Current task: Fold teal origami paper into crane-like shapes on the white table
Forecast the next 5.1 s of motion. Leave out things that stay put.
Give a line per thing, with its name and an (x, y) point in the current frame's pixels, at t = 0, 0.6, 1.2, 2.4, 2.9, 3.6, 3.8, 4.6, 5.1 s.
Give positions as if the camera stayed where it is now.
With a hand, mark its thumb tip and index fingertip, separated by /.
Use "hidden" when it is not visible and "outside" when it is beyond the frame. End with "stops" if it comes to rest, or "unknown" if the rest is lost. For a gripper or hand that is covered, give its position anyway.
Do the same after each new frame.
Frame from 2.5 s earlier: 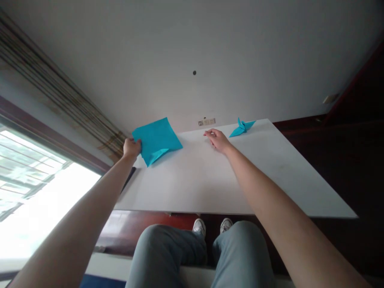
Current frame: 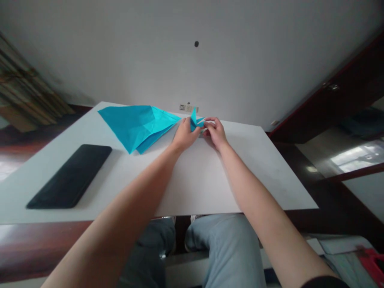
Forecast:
teal origami crane: (197, 122) (185, 120) (191, 121) (193, 123) (198, 121) (200, 120) (197, 117) (199, 120) (198, 121)
left hand: (198, 127)/(196, 123) (188, 117)/(188, 118) (193, 122)/(194, 122) (198, 124)/(195, 123) (201, 122)/(194, 119) (200, 121)/(195, 127) (196, 120)/(193, 121) (193, 117)/(194, 121) (197, 121)/(196, 124)
right hand: (201, 119)/(205, 121) (195, 123)/(196, 127) (201, 119)/(200, 124) (203, 114)/(204, 126) (205, 112)/(205, 126) (202, 116)/(203, 127) (202, 115)/(202, 124) (201, 116)/(203, 126) (197, 120)/(201, 129)

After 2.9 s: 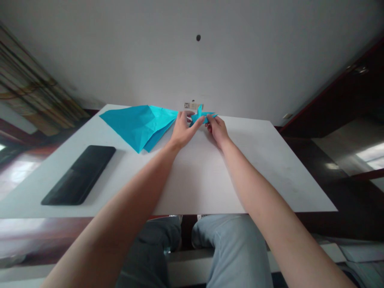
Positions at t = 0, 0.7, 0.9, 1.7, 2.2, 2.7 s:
left hand: (202, 119)/(195, 116) (201, 118)/(196, 124) (197, 117)/(194, 118) (194, 114)/(195, 118) (198, 118)/(197, 121) (198, 119)/(196, 124)
right hand: (205, 108)/(206, 122) (202, 112)/(205, 124) (203, 111)/(203, 121) (202, 112)/(204, 123) (198, 117)/(203, 126) (198, 119)/(204, 119)

